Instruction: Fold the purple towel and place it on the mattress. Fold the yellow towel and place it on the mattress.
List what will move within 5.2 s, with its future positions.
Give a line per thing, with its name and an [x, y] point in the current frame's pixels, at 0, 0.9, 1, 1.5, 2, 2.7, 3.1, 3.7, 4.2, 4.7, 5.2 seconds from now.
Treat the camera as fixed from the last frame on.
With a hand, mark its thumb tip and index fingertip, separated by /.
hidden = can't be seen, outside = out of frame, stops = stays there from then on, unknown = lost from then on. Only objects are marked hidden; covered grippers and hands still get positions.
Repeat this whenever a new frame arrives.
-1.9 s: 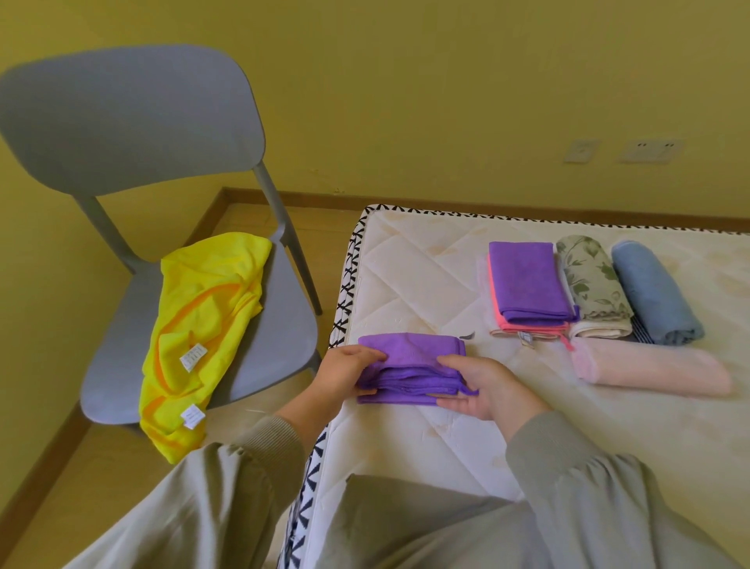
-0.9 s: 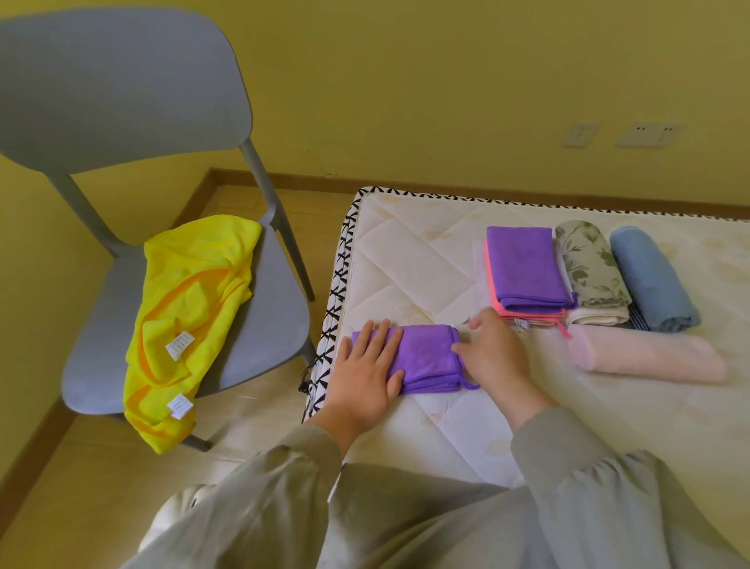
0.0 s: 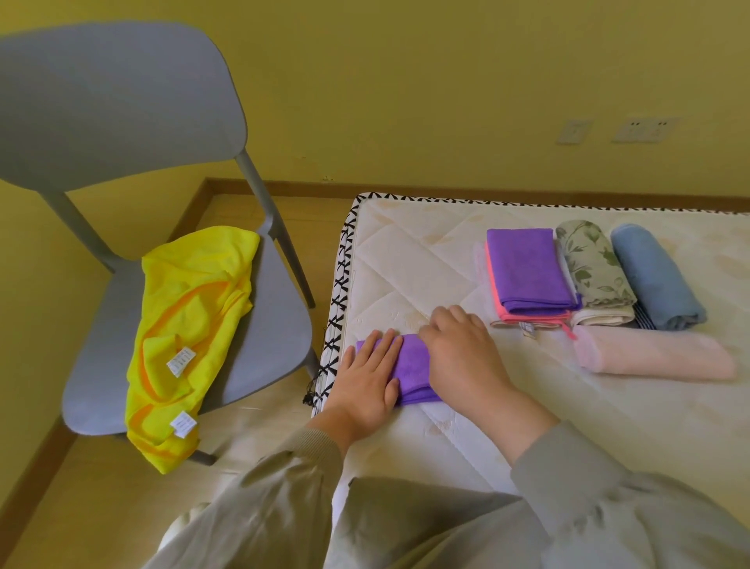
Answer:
purple towel: [412, 368] [418, 369] [417, 368] [417, 368] [446, 293] [524, 249] [525, 257] [520, 271] [530, 259] stops
left hand: [396, 372]/[398, 332] [398, 379]/[398, 337] [397, 380]/[402, 339] [397, 380]/[402, 339] [402, 355]/[385, 318] [433, 347]/[421, 310] [433, 347]/[422, 310] [433, 347]/[422, 310] [431, 357]/[423, 316] [303, 368]/[308, 327] [181, 365]/[184, 321]
right hand: [440, 350]/[424, 341] [481, 353]/[470, 351] [466, 349]/[454, 352] [430, 356]/[436, 355] [470, 282]/[467, 278] [527, 292]/[515, 250] [530, 235]/[525, 258] [494, 265]/[510, 234] [490, 273]/[506, 243] [370, 322]/[382, 305] [291, 346]/[318, 309]

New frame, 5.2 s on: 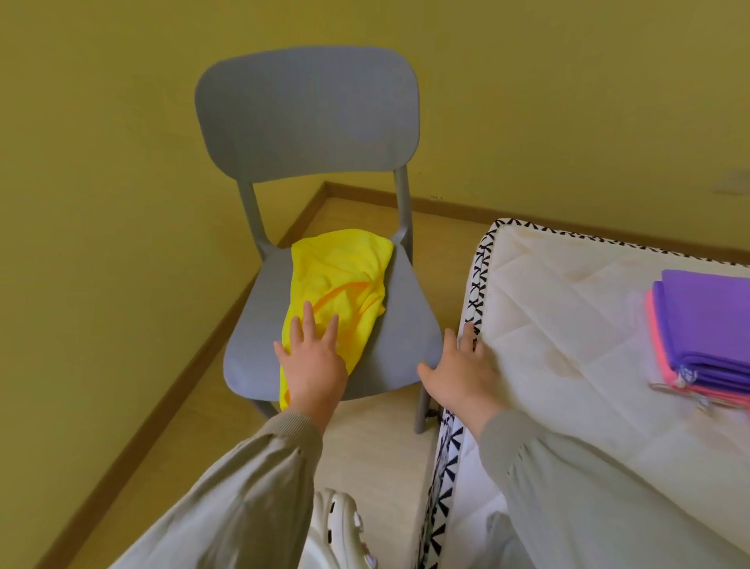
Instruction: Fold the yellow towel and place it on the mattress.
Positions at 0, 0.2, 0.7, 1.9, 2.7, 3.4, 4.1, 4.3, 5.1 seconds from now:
yellow towel: [333, 299] [332, 300] [319, 296] [589, 444] [701, 439] [572, 354] [602, 359] [623, 367] [666, 442]
left hand: [326, 353]/[333, 313] [324, 345]/[328, 334] [357, 281]/[371, 243] [601, 211]/[652, 243] [561, 229]/[562, 256] [517, 266]/[481, 241] [424, 164]/[414, 208] [521, 151]/[523, 188] [662, 209]/[679, 244]
right hand: [424, 358]/[451, 326] [420, 363]/[443, 340] [451, 348]/[460, 321] [655, 400]/[724, 405] [683, 277]/[746, 295] outside outside outside/[745, 256] [733, 246]/[734, 264]

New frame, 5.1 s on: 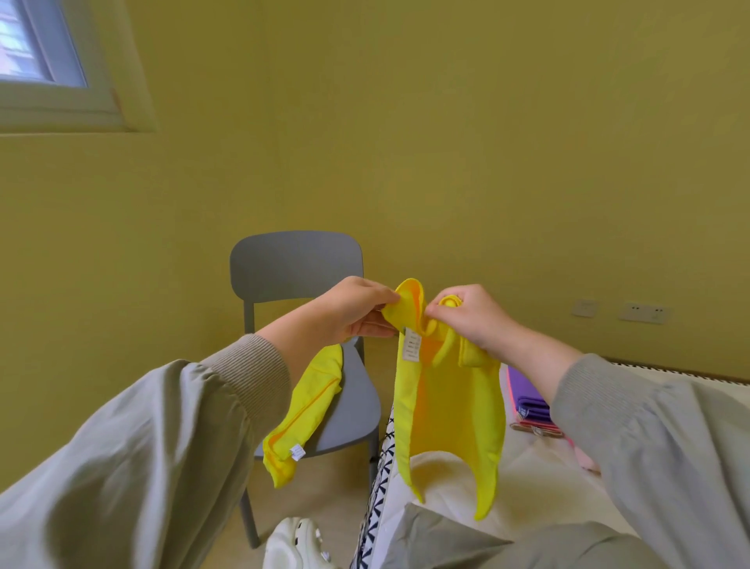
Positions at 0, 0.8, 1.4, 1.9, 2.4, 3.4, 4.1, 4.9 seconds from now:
yellow towel: [448, 393] [439, 384] [438, 391] [418, 394] [340, 377] [405, 401] [413, 346] [438, 423]
left hand: [399, 297]/[406, 305] [403, 338]/[420, 329] [429, 329]/[427, 335] [355, 295]/[368, 295] [393, 278]/[370, 297] [385, 278]/[380, 295] [341, 262]/[338, 286] [378, 332]/[370, 342]
right hand: [422, 307]/[423, 311] [443, 292]/[451, 300] [437, 295]/[446, 303] [467, 327]/[467, 324] [413, 319]/[419, 307] [431, 365]/[437, 354] [512, 300]/[514, 303] [504, 337]/[517, 344]

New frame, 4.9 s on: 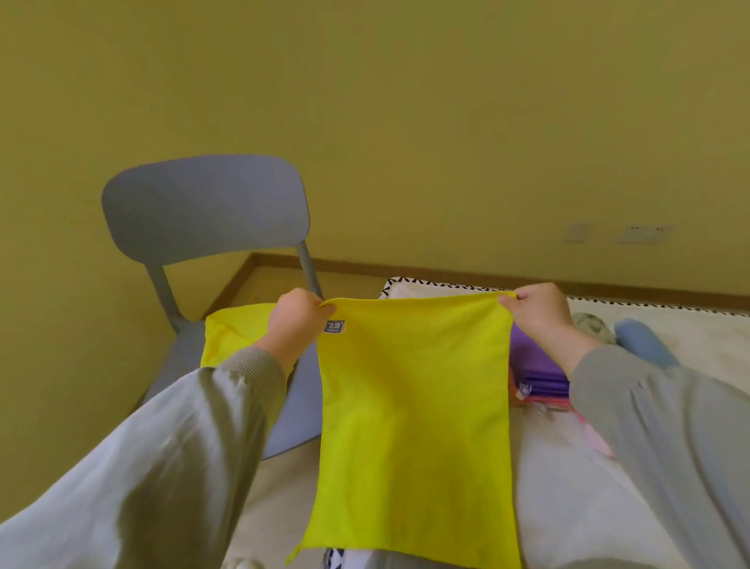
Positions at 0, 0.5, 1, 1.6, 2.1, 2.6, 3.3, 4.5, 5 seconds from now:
yellow towel: [416, 422] [416, 376] [415, 406] [419, 414] [418, 416] [428, 443] stops
left hand: [330, 301]/[319, 317] [333, 290]/[342, 289] [338, 365]/[338, 365] [328, 441]/[336, 431] [335, 453]/[326, 448] [341, 447]/[336, 435] [413, 419]/[411, 384] [432, 449]/[424, 410] [432, 451]/[424, 409]
right hand: [503, 296]/[523, 309] [482, 284]/[470, 285] [493, 377]/[491, 375] [511, 447]/[506, 441] [500, 462]/[512, 463] [534, 481]/[540, 486] [438, 420]/[445, 390] [495, 448]/[542, 438] [496, 402]/[505, 425]

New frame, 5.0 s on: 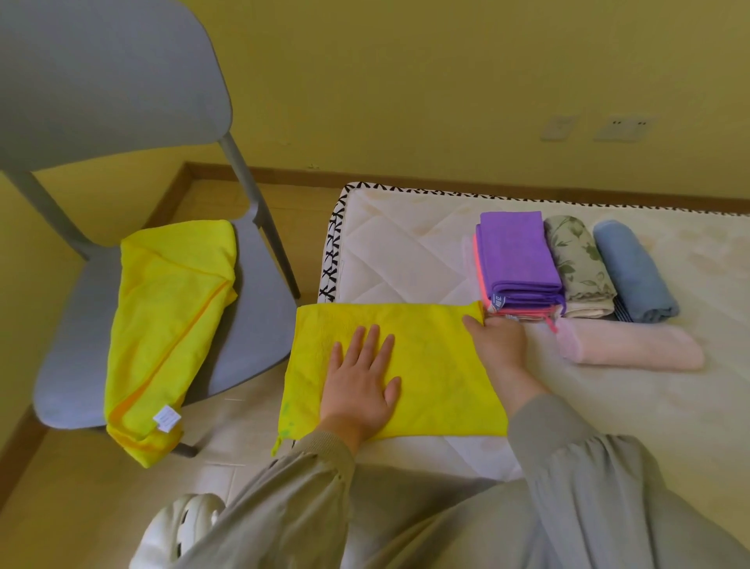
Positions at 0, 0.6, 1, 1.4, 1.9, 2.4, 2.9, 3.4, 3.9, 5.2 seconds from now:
yellow towel: [396, 368] [399, 366] [398, 367] [389, 359] [419, 334] [359, 386] [285, 373] [284, 361] [351, 346] [399, 413]
left hand: [398, 373]/[389, 330] [397, 373]/[388, 330] [398, 374]/[389, 332] [380, 353]/[376, 312] [356, 219]/[351, 160] [296, 102]/[285, 125] outside/[221, 27] outside/[133, 61] [103, 53]/[139, 4] [99, 205]/[131, 228]
right hand: [466, 318]/[476, 341] [484, 281]/[485, 309] [469, 336]/[473, 344] [451, 301]/[441, 290] [399, 243]/[393, 236] [388, 201]/[367, 144] [370, 195]/[396, 217] [453, 205]/[476, 234] [504, 172]/[538, 200] [540, 167]/[577, 183]

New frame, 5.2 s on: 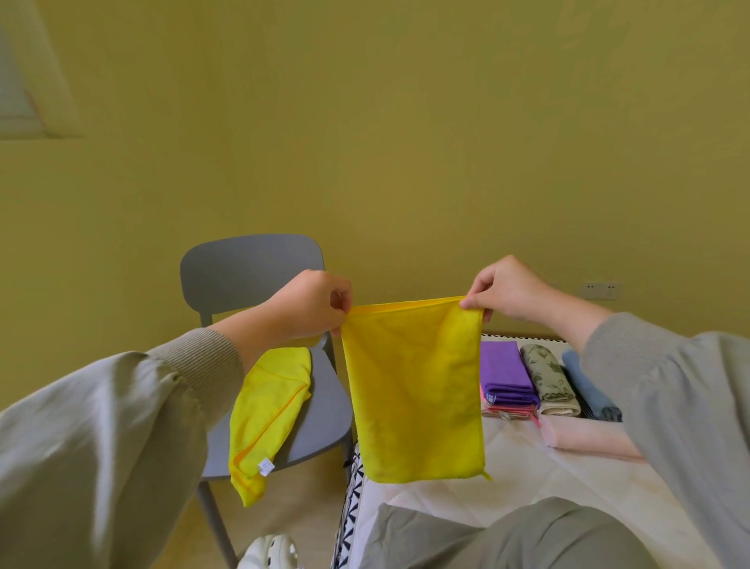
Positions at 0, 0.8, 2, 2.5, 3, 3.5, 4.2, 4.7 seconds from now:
yellow towel: [414, 389] [462, 407] [406, 385] [418, 394] [412, 417] [421, 419] [419, 428] [417, 428]
left hand: [331, 312]/[344, 316] [435, 347]/[438, 337] [363, 312]/[362, 291] [367, 328]/[362, 331] [373, 360]/[379, 359] [381, 387]/[382, 390] [370, 448]/[383, 444] [370, 449]/[382, 445]
right hand: [458, 305]/[468, 309] [449, 309]/[452, 311] [479, 304]/[464, 301] [473, 335]/[469, 336] [458, 358]/[454, 359] [464, 386]/[461, 390] [464, 458]/[468, 459] [454, 444]/[458, 451]

